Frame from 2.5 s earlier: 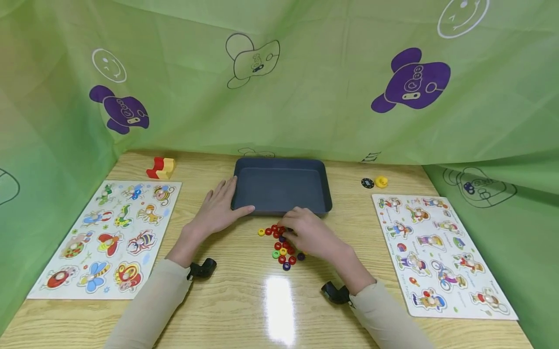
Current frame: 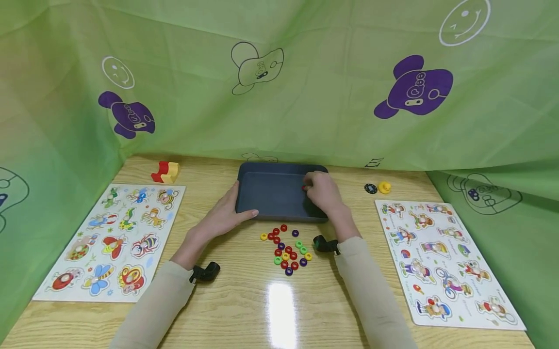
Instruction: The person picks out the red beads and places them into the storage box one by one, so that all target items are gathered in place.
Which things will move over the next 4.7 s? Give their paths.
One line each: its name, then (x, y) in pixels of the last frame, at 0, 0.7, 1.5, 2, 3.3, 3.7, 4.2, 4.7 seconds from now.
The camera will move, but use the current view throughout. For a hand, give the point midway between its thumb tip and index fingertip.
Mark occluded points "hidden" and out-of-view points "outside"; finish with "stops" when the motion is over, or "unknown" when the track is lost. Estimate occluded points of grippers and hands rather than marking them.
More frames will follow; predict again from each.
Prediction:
red bead: (284, 228) (284, 228) (286, 222) (288, 218) hidden (306, 197) stops
red bead: (276, 232) (276, 232) (276, 232) (276, 232) (276, 232) (276, 232) (279, 223) (281, 214)
right hand: (310, 185) (286, 228) (284, 235) (290, 223) (290, 209) (279, 233) (277, 238) (285, 218)

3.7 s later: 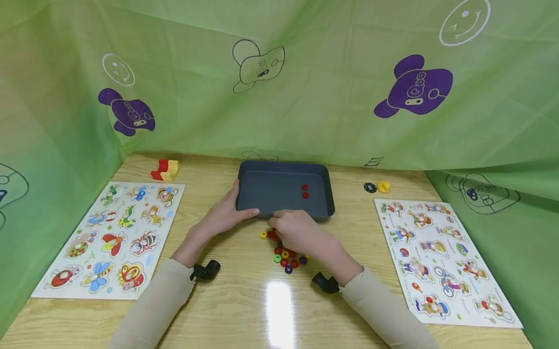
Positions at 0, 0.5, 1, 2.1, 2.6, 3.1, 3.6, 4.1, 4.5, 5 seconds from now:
red bead: (274, 231) (278, 221) (281, 212) (310, 188) stops
red bead: (270, 235) (270, 235) (270, 235) (270, 235) (270, 235) (274, 224) (277, 214) (291, 183) stops
right hand: (279, 232) (277, 236) (285, 216) (313, 184) (282, 217) (270, 240) (279, 219) (294, 185) (297, 186) (284, 197)

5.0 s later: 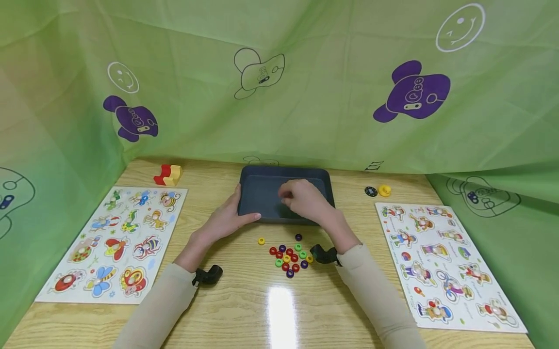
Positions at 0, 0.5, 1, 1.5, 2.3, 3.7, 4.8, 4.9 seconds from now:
red bead: (273, 251) (273, 251) (282, 223) (290, 195) (297, 188) stops
red bead: (289, 251) (289, 251) (289, 251) (289, 251) (289, 251) (286, 249) (283, 188) (283, 189)
right hand: (285, 200) (272, 249) (273, 252) (292, 200) (300, 190) (293, 255) (287, 189) (287, 190)

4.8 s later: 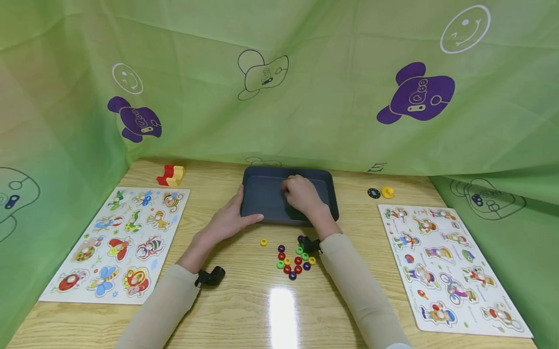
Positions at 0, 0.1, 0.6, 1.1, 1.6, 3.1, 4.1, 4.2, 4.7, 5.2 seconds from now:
red bead: (281, 256) (281, 256) (281, 256) (281, 256) hidden (279, 193) stops
red bead: (287, 269) (287, 269) (287, 269) (287, 269) (287, 269) (287, 269) (287, 269) (287, 269) (288, 267) (285, 257)
right hand: (289, 191) (290, 191) (286, 202) (283, 243) (283, 259) (286, 190) (291, 256) (294, 261) (294, 271) (291, 262)

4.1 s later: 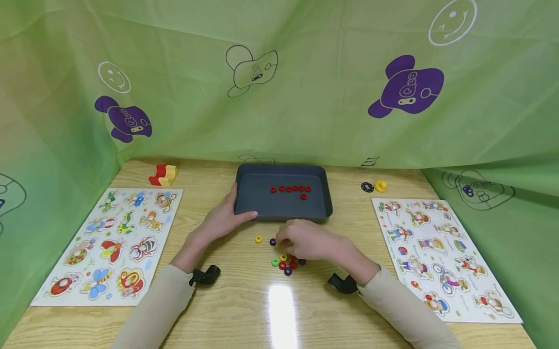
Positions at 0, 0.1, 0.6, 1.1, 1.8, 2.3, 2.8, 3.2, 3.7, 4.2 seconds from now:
red bead: (282, 265) (282, 265) (282, 264) (280, 253) (269, 194) (265, 189) stops
red bead: (293, 256) (293, 256) (293, 256) (293, 256) (293, 256) (293, 256) (293, 256) (293, 256) (293, 255) (289, 245)
right hand: (286, 252) (288, 258) (288, 268) (285, 258) (273, 198) (273, 191) (280, 200) (292, 241) (296, 258) (291, 252)

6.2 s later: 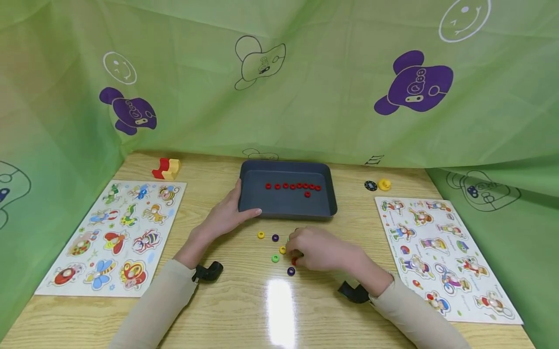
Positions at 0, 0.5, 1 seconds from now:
red bead: (294, 261) (290, 250) (307, 182)
right hand: (299, 262) (295, 253) (309, 185)

